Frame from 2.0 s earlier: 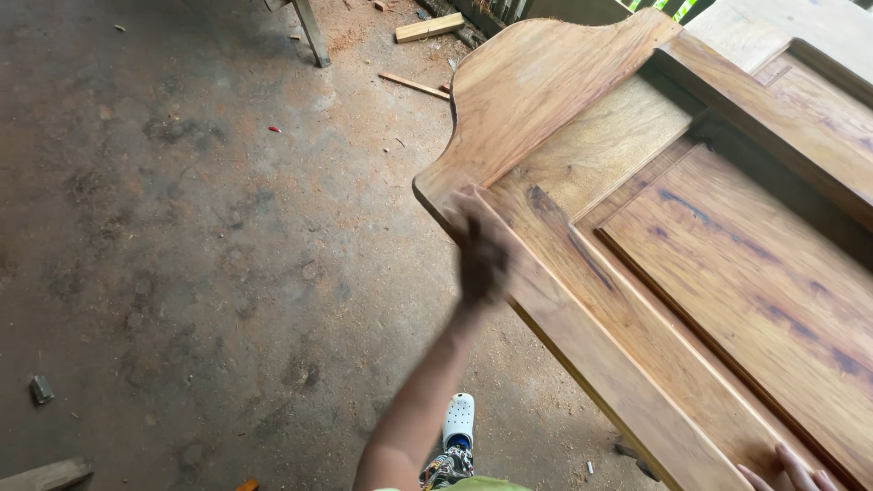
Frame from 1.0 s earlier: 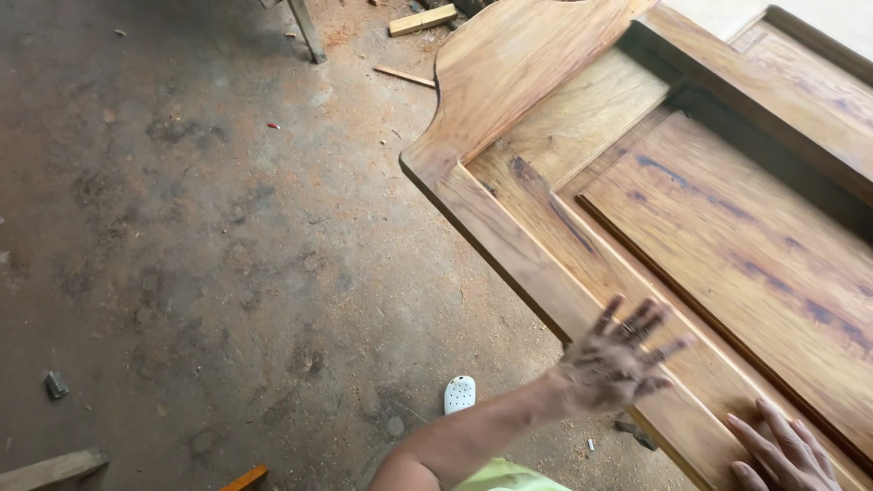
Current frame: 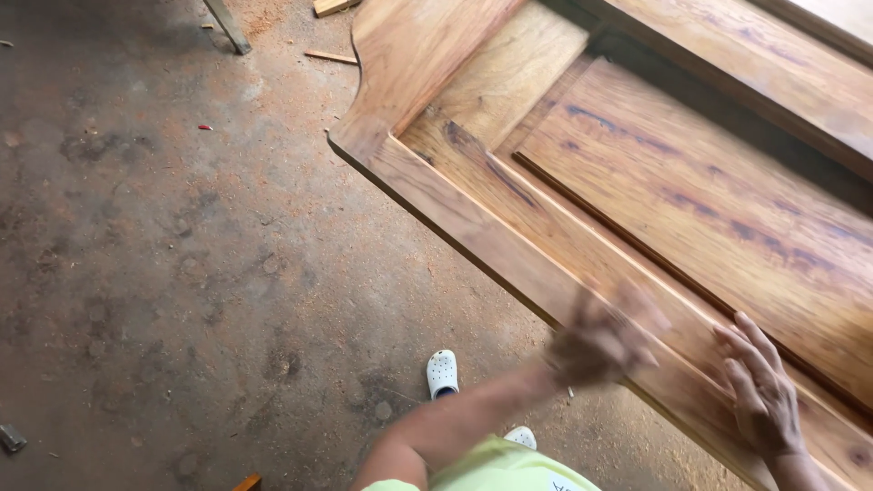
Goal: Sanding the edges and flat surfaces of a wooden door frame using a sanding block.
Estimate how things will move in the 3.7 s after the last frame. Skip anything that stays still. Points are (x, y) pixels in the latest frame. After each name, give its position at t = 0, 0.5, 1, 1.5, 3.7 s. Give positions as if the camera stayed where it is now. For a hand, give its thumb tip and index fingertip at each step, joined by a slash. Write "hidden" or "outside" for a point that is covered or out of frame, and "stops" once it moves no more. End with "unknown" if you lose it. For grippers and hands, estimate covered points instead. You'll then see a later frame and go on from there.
green floral cloth: hidden outside outside (681, 305) outside
small worn sanding block: hidden hidden (544, 279) hidden (420, 287)
left hand: (654, 345)/(653, 313) (461, 172)/(457, 192) (514, 220)/(556, 247) (598, 207)/(609, 229) (436, 218)/(455, 221)
right hand: (733, 363)/(720, 330) (803, 350)/(829, 325) outside (649, 308)/(658, 273) outside

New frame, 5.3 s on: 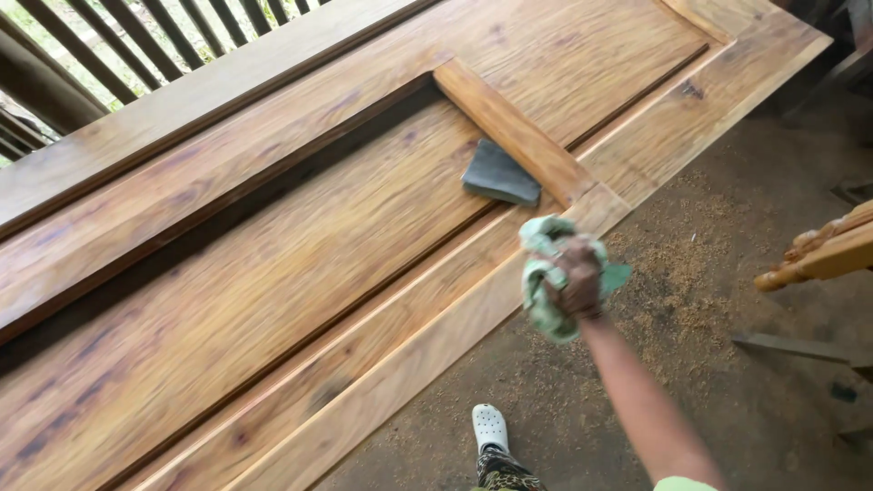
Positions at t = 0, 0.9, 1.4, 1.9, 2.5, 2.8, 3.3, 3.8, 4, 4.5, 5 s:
green floral cloth: (557, 273) (584, 224) (780, 172) (677, 313) (601, 357) (588, 372) (658, 272) (634, 78) (629, 86) stops
small worn sanding block: hidden hidden hidden hidden (517, 460) (544, 420) (567, 405) outside (511, 489) (494, 485) (433, 430)
right hand: (549, 257)/(539, 244) (564, 211)/(571, 207) (843, 160)/(831, 146) (778, 272)/(757, 270) (666, 370)/(650, 353) (645, 386)/(629, 380) (695, 273)/(675, 269) (644, 139)/(684, 102) (525, 322)/(526, 274) (535, 316)/(519, 287) (553, 296)/(557, 257)

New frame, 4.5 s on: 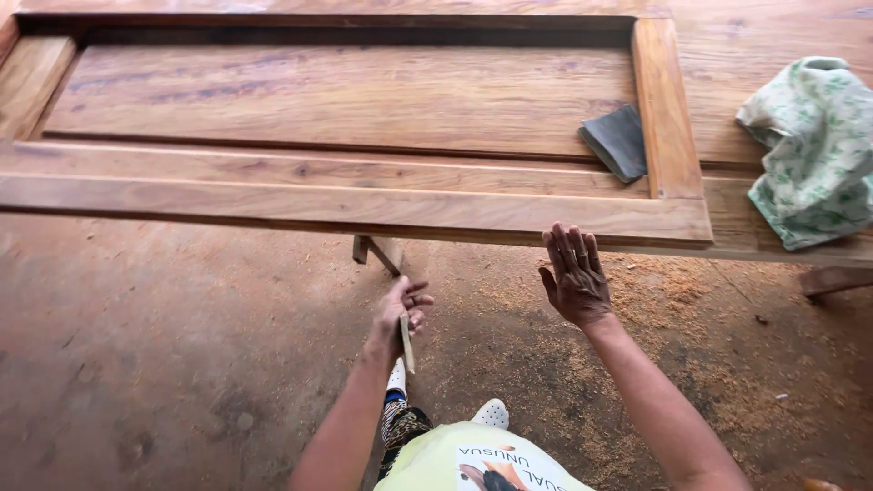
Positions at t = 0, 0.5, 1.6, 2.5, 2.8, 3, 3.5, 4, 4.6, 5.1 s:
small worn sanding block: (406, 344) (399, 269) hidden (681, 477) (668, 457) (586, 340) (521, 260) (510, 259) (519, 258) (518, 260)
left hand: (400, 277)/(421, 285) (398, 194)/(432, 210) (577, 271)/(605, 306) (686, 380)/(668, 394) (597, 219)/(608, 217) (548, 170)/(558, 152) (524, 197)/(533, 178) (529, 197)/(534, 186) stops
right hand: (538, 268)/(543, 230) (562, 258)/(594, 234) outside (673, 477)/(681, 476) (672, 461)/(673, 448) (597, 334)/(611, 335) (535, 244)/(535, 255) (527, 242)/(527, 255) (536, 242)/(536, 256) (532, 240)/(534, 257)

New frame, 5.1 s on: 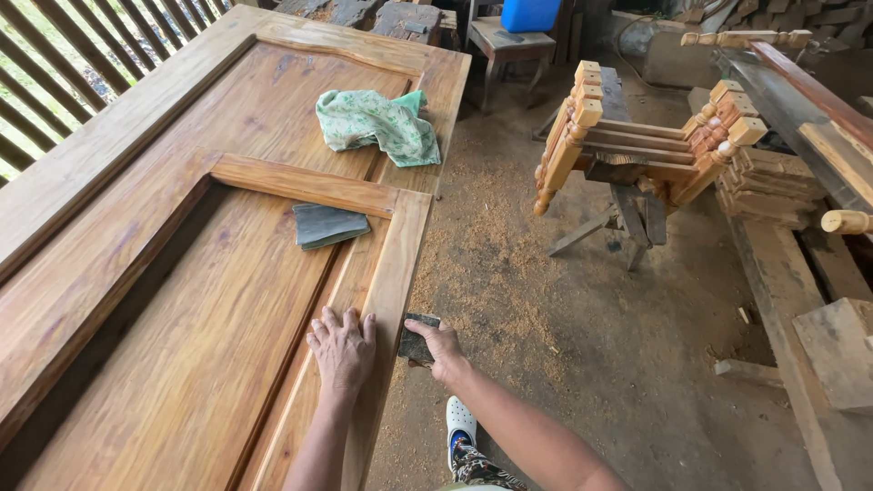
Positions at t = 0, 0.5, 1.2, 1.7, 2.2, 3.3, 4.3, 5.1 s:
small worn sanding block: (419, 338) (419, 338) (425, 337) (427, 323) (439, 263) (448, 267) (458, 215) (448, 240)
left hand: (371, 315)/(354, 313) (366, 311)/(357, 313) (367, 324)/(360, 323) (372, 327)/(362, 324) (376, 321)/(366, 316) (385, 328)/(371, 321) stops
right hand: (405, 321)/(416, 323) (407, 320)/(417, 324) (413, 318)/(424, 320) (420, 310)/(430, 311) (437, 252)/(448, 256) (440, 254)/(444, 254) (449, 207)/(462, 210) (438, 228)/(444, 232)

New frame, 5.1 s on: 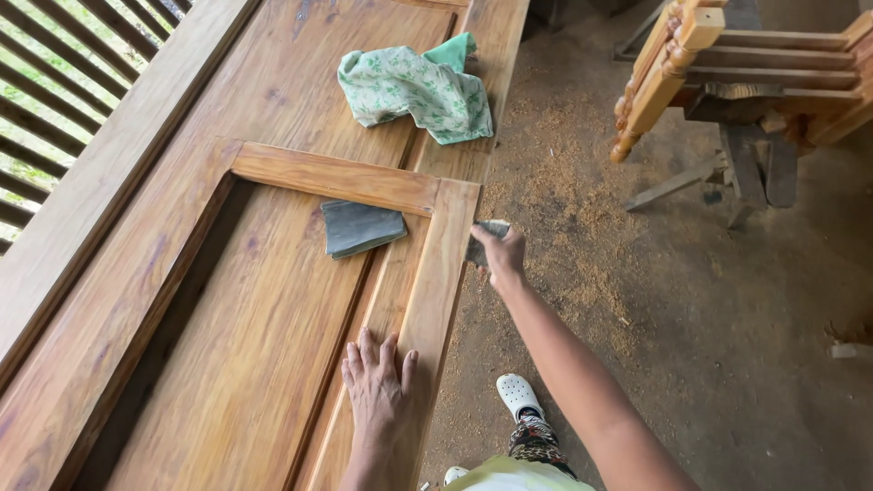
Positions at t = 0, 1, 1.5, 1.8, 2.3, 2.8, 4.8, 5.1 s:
small worn sanding block: (487, 243) (488, 239) (493, 219) (486, 242) (494, 220) (489, 190) (463, 266) (455, 334)
right hand: (475, 229)/(482, 231) (474, 228)/(479, 229) (481, 209)/(486, 208) (473, 231)/(479, 231) (482, 208)/(489, 206) (480, 183)/(484, 185) (454, 255)/(461, 254) (445, 323)/(454, 322)

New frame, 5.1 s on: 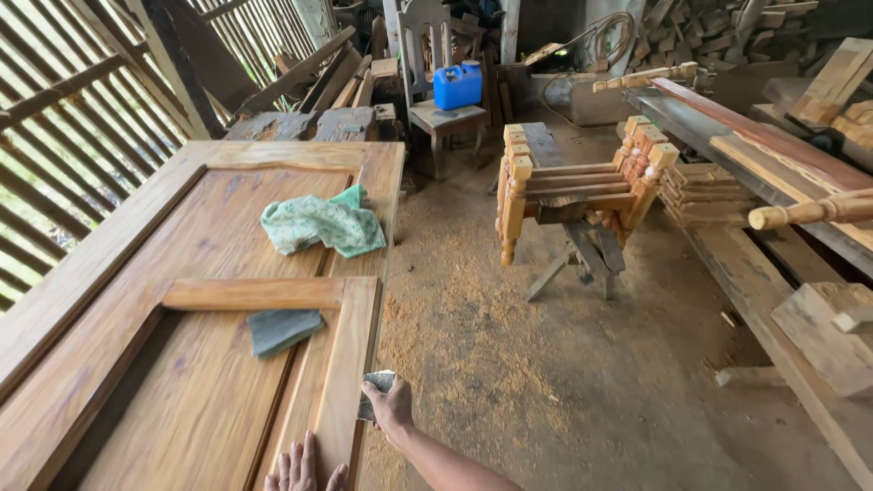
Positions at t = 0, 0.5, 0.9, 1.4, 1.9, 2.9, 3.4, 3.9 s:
small worn sanding block: (375, 394) outside outside (388, 354) (392, 347) (398, 409) (399, 389) outside
left hand: (351, 461)/(309, 432) outside outside outside outside outside outside outside
right hand: (364, 384)/(373, 384) outside (360, 486)/(366, 480) (373, 344)/(388, 350) (381, 337)/(396, 345) (384, 399)/(389, 400) (387, 380)/(389, 382) outside

